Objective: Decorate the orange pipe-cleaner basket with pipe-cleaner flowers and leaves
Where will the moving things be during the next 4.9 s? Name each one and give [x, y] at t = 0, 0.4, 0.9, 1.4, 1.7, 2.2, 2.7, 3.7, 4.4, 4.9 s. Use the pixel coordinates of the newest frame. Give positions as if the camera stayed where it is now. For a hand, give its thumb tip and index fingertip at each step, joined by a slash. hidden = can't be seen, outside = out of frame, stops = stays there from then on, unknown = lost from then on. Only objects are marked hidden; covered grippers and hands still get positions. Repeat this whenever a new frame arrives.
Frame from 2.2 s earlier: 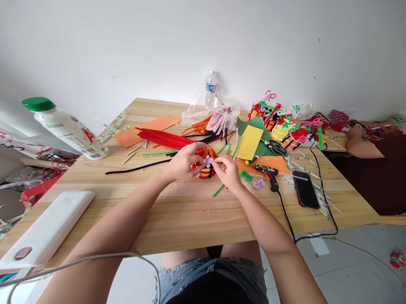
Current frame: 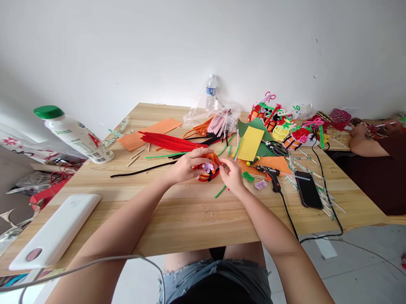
purple pipe-cleaner flower: [208, 167] [207, 166] [207, 167] [207, 167] [208, 167] [207, 167] [207, 167] [205, 166] [196, 169] [197, 166]
left hand: [207, 171]/[213, 165] [206, 169]/[211, 163] [206, 170]/[212, 164] [206, 170]/[211, 165] [206, 170]/[211, 165] [207, 170]/[211, 165] [207, 170]/[211, 165] [206, 175]/[213, 155] [204, 186]/[198, 163] [203, 179]/[193, 161]
right hand: [221, 166]/[217, 161] [221, 167]/[216, 161] [221, 166]/[216, 162] [221, 166]/[216, 162] [221, 166]/[216, 162] [213, 169]/[215, 161] [212, 169]/[216, 161] [218, 165]/[217, 161] [221, 169]/[215, 167] [231, 182]/[232, 179]

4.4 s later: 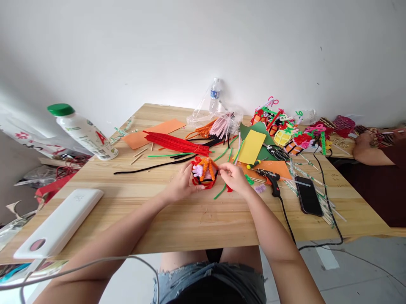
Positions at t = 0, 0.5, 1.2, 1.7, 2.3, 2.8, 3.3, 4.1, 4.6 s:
red pipe-cleaner flower: [230, 188] [230, 185] [208, 183] [195, 184] [193, 182] stops
black hot glue gun: [271, 177] [271, 177] [271, 177] [279, 175] [288, 174] [239, 184] [230, 182] stops
left hand: [204, 188]/[199, 164] [204, 181]/[195, 162] [208, 190]/[216, 194] [201, 180]/[199, 191] [198, 177]/[196, 188] [197, 179]/[196, 189] stops
right hand: [221, 171]/[216, 169] [231, 184]/[232, 181] [216, 182]/[221, 182] [245, 179]/[247, 179] [278, 184]/[279, 183] [235, 196]/[233, 193] [226, 191]/[224, 188] stops

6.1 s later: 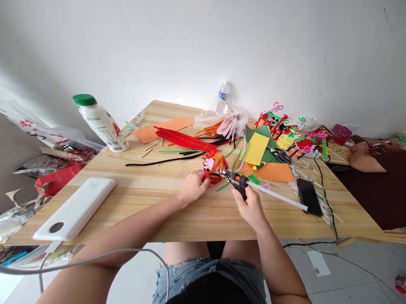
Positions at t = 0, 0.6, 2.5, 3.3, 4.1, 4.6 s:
red pipe-cleaner flower: [207, 175] [207, 175] [215, 189] [222, 180] stops
black hot glue gun: [237, 181] [268, 181] hidden [281, 181] stops
left hand: [207, 178]/[205, 184] [207, 178]/[206, 185] [224, 188]/[218, 197] [216, 176]/[218, 188] [219, 181]/[222, 179] [220, 182]/[217, 182]
right hand: [235, 189]/[233, 184] [269, 188]/[258, 186] [236, 173]/[234, 168] [227, 183]/[220, 179] [228, 178]/[226, 181] [225, 180]/[225, 179]

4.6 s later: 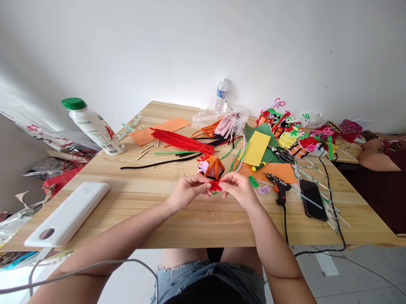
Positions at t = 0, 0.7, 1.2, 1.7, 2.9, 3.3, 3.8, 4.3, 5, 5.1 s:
red pipe-cleaner flower: [215, 185] [212, 192] [214, 190] [212, 193] [212, 194] [212, 192] [214, 187] [211, 185] [211, 175] [211, 175]
left hand: [213, 186]/[211, 185] [216, 195]/[214, 182] [215, 187]/[213, 188] [216, 192]/[214, 194] [217, 192]/[215, 193] [216, 196]/[214, 187] [215, 187]/[214, 190] [213, 184]/[208, 187] [208, 171]/[209, 172] [209, 171]/[210, 173]
right hand: [218, 184]/[220, 182] [214, 194]/[212, 191] [215, 190]/[214, 191] [215, 192]/[213, 191] [216, 191]/[209, 190] [213, 191]/[209, 192] [220, 182]/[216, 185] [218, 183]/[214, 186] [217, 170]/[215, 172] [217, 170]/[215, 171]

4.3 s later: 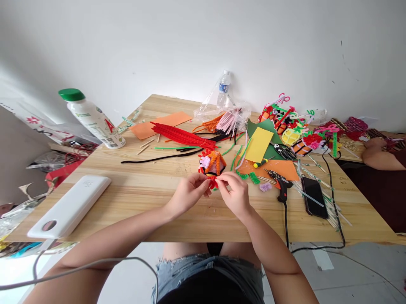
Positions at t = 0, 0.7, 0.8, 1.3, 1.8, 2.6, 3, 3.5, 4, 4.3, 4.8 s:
red pipe-cleaner flower: [213, 181] [212, 171] stops
left hand: [214, 181]/[210, 183] [210, 167]/[211, 168] [210, 167]/[211, 169] [210, 166]/[214, 165] [211, 170]/[217, 166] [211, 170]/[216, 165] [211, 169]/[216, 166] [212, 169]/[216, 166] [212, 175]/[216, 166] stops
right hand: [220, 179]/[216, 182] [219, 166]/[217, 168] [219, 166]/[216, 168] [218, 166]/[214, 167] [218, 167]/[214, 168] [219, 169]/[213, 165] [220, 168]/[213, 164] [220, 168]/[216, 162] [220, 168]/[217, 162] [217, 168]/[217, 164] [219, 168]/[217, 166]

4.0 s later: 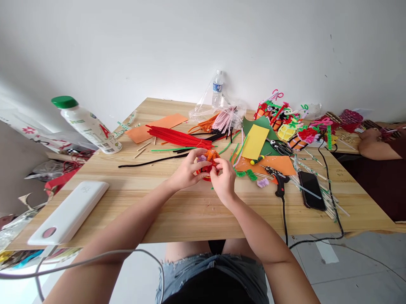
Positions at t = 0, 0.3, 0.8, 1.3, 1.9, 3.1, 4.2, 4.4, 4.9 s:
left hand: [208, 173]/[212, 164] [208, 171]/[212, 165] [208, 171]/[211, 166] [209, 171]/[211, 165] [209, 171]/[211, 165] [209, 170]/[210, 165] [210, 170]/[206, 163] [210, 170]/[205, 162] [211, 171]/[206, 153]

